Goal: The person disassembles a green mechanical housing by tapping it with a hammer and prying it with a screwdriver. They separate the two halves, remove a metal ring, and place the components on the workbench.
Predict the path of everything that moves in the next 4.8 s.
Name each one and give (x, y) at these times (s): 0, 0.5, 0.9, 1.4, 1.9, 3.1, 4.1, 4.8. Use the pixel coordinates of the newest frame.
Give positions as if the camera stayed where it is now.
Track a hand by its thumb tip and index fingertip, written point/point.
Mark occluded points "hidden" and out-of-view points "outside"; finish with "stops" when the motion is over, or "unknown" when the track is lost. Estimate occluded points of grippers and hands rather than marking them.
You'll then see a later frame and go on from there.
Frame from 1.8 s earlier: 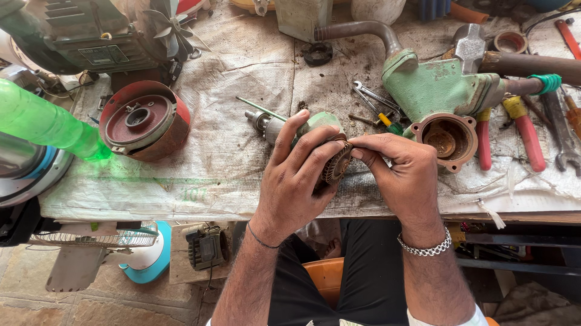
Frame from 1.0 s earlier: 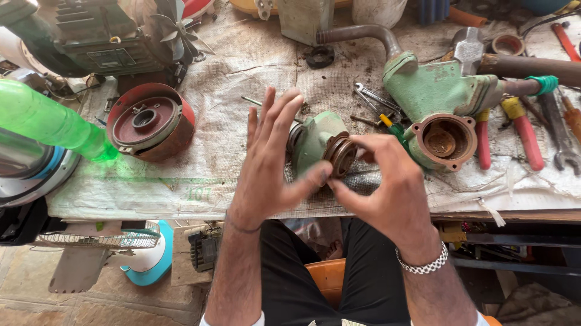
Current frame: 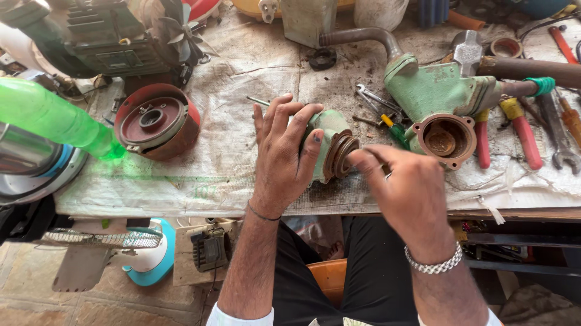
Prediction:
green pump housing with rotor shaft and brass impeller: (321, 143) (338, 147) (336, 148) (342, 149) (343, 148) (336, 147) (327, 143) (316, 147)
left hand: (319, 131)/(319, 110) (342, 135)/(336, 116) (335, 133)/(329, 111) (351, 132)/(342, 106) (346, 130)/(339, 107) (336, 130)/(330, 109) (322, 131)/(318, 111) (304, 146)/(292, 119)
right hand: (342, 167)/(365, 128) (362, 178)/(370, 131) (363, 175)/(369, 124) (375, 163)/(401, 102) (379, 156)/(408, 96) (366, 157)/(394, 102) (352, 169)/(367, 112) (336, 171)/(349, 123)

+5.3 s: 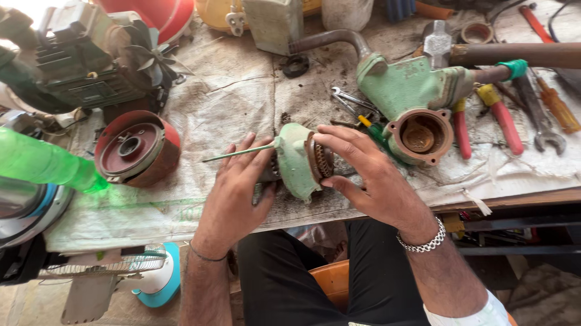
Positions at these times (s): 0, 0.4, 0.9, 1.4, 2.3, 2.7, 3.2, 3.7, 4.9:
left hand: (271, 191)/(271, 144) (270, 187)/(268, 144) (270, 186)/(271, 147) (280, 189)/(268, 134) (279, 187)/(272, 138) (279, 185)/(274, 140) (282, 184)/(274, 140) stops
right hand: (320, 189)/(316, 136) (319, 189)/(329, 126) (317, 182)/(327, 134) (326, 190)/(333, 158) (324, 191)/(340, 151) (328, 190)/(338, 156) (328, 182)/(337, 148) (331, 183)/(336, 149) (334, 177)/(336, 149)

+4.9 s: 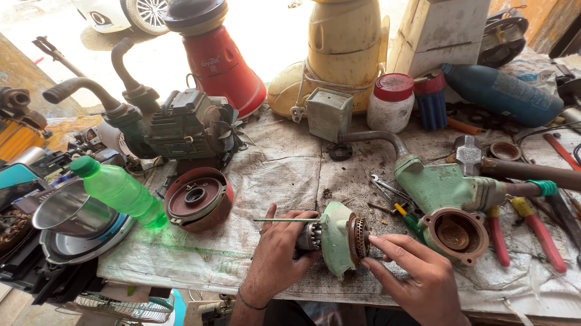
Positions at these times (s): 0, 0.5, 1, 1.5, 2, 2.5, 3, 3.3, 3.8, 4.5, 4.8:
left hand: (318, 256)/(316, 213) (318, 257)/(315, 215) (319, 258)/(315, 215) (320, 257)/(315, 215) (319, 257)/(314, 215) (320, 258)/(315, 216) (319, 258)/(315, 216) (318, 258)/(315, 216) (319, 258)/(314, 216) (303, 263)/(305, 216) (307, 261)/(306, 215)
right hand: (368, 263)/(373, 236) (370, 261)/(375, 230) (371, 262)/(377, 242) (370, 262)/(374, 230) (370, 262)/(376, 240) (370, 263)/(381, 231) (369, 263)/(378, 232) (365, 264)/(378, 229) (362, 260)/(373, 214) (362, 260)/(367, 213) (363, 260)/(358, 221)

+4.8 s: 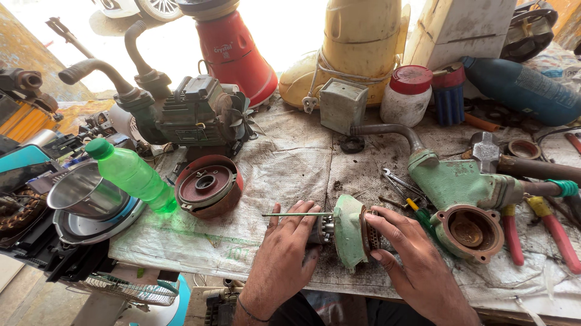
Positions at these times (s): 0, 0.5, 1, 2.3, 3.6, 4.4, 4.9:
large dark open-end wrench: (576, 210) (576, 210) (576, 210) (576, 210) (576, 210) (576, 210) outside
left hand: (315, 252)/(316, 206) (315, 251)/(315, 209) (338, 248)/(319, 227) (395, 202)/(375, 175) (382, 197)/(366, 174) (370, 187)/(365, 182) (375, 187)/(362, 177)
right hand: (373, 253)/(369, 214) (375, 255)/(368, 223) (375, 255)/(370, 229) (383, 245)/(408, 201) (388, 255)/(408, 216) (578, 243)/outside (564, 231)/(579, 220)

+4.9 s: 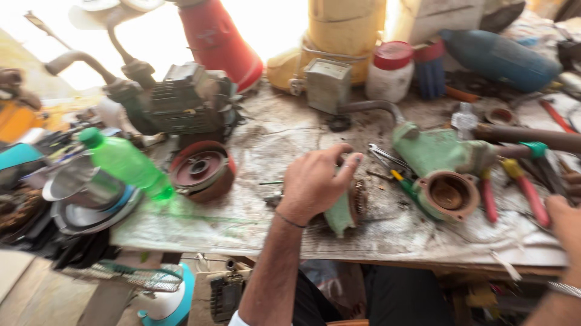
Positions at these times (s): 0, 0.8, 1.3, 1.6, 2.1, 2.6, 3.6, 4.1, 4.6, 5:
green pump housing with rotor shaft and brass impeller: (336, 201) (334, 204) (330, 191) stops
large dark open-end wrench: (553, 179) (502, 215) outside (481, 256) (451, 248) (435, 243) (412, 241) (433, 245) (441, 247) (390, 235)
left hand: (359, 158)/(349, 152) (355, 182)/(317, 190) (321, 158)/(313, 182) (320, 165)/(310, 189) (333, 168)/(309, 184) (304, 220)/(296, 183) (299, 213)/(302, 182) (307, 215)/(296, 181) (311, 219)/(297, 187) (308, 218)/(294, 192)
right hand: (538, 190)/(551, 180) (485, 235)/(485, 214) (496, 280)/(488, 258) (411, 251)/(415, 227) (395, 256)/(394, 234) (399, 261)/(402, 230) (388, 261)/(388, 228) (409, 245)/(421, 214) (412, 255)/(401, 237) (385, 255)/(382, 232)

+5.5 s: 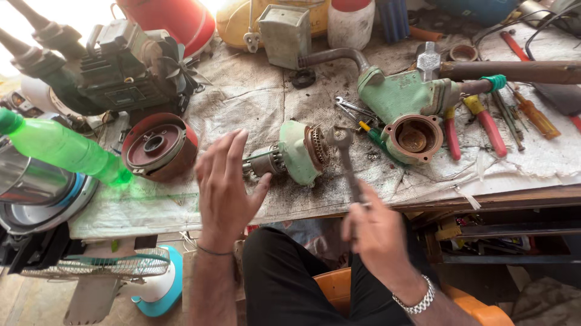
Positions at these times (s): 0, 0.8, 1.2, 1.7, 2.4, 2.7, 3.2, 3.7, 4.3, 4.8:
large dark open-end wrench: (350, 177) (341, 177) (422, 219) (394, 233) (342, 179) (353, 186) (358, 193) (354, 191) (436, 193) (355, 178)
left hand: (268, 179)/(242, 137) (270, 184)/(264, 143) (272, 186)/(264, 139) (274, 185)/(261, 125) (272, 186)/(259, 128) (272, 187)/(259, 124) (268, 185)/(263, 132) (271, 182)/(263, 130) (271, 182)/(268, 134) (275, 179)/(269, 131)
right hand: (357, 208)/(356, 176) (361, 216)/(371, 180) (372, 217)/(364, 217) (356, 217)/(360, 178) (358, 213)/(361, 180) (359, 211)/(364, 174) (364, 206)/(363, 173) (353, 215)/(354, 180) (419, 208)/(442, 175) (354, 206)/(355, 173)

